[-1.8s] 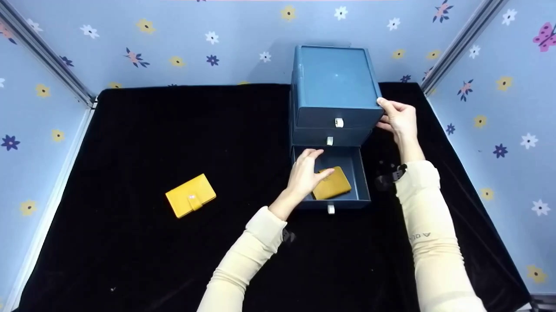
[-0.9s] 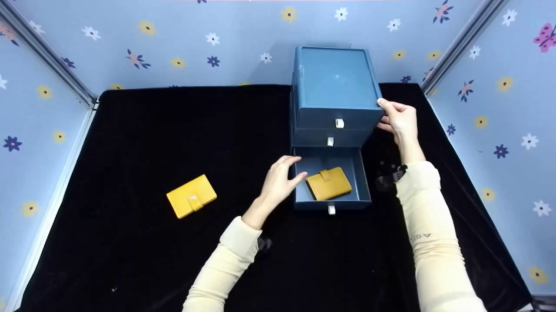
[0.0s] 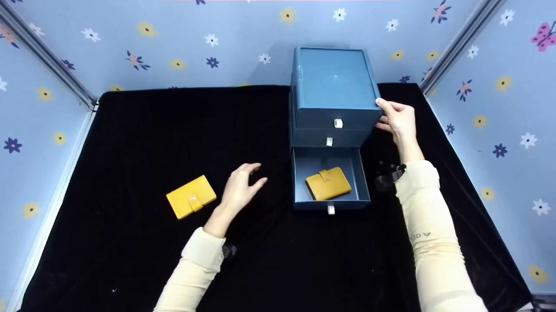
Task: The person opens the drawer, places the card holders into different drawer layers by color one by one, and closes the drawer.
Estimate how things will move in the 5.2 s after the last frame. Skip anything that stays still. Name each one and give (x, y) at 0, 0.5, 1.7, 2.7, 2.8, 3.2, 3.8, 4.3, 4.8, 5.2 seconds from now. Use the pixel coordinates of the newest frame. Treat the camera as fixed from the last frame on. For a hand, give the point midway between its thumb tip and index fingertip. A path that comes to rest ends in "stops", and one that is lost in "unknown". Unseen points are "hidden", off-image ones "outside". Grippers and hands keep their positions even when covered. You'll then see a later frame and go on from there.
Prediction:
yellow card holder: (191, 197) (191, 197) (193, 195) (194, 195) (195, 194) (201, 192) (214, 190) (229, 187) (247, 180) (265, 176)
left hand: (257, 167) (228, 171) (197, 183) (196, 187) (197, 186) (201, 185) (213, 182) (229, 180) (246, 174) (264, 170)

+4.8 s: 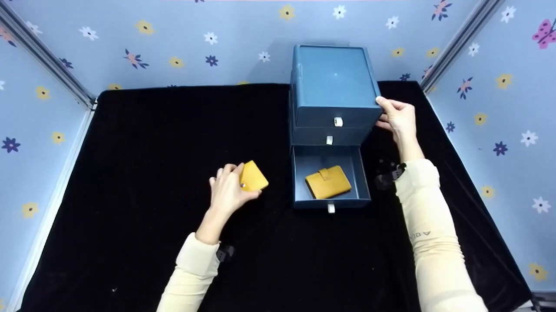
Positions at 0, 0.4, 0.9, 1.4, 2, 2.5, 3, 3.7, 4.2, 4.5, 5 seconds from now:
yellow card holder: (247, 179) (264, 175) (287, 170) (306, 166) (326, 168) (329, 170) (318, 165) stops
left hand: (245, 173) (264, 169) (286, 164) (304, 161) (325, 161) (329, 163) (331, 161) (335, 175) (336, 196) (332, 202) (327, 211)

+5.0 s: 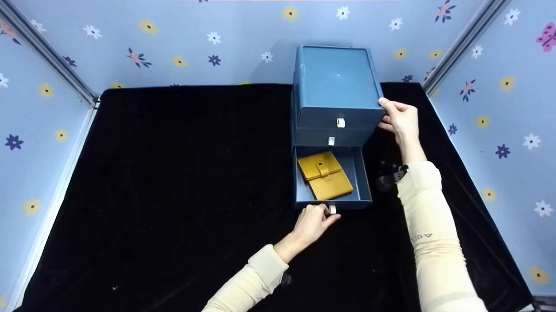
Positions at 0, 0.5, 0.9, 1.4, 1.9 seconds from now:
yellow card holder: (331, 185) (331, 185) (330, 179) (329, 167) (327, 155)
yellow card holder: (320, 166) (320, 166) (319, 160) (318, 154) (316, 148)
blue plastic drawer with white pull tab: (332, 178) (332, 178) (332, 173) (330, 165) (328, 157)
left hand: (328, 212) (327, 211) (327, 203) (326, 190) (323, 173)

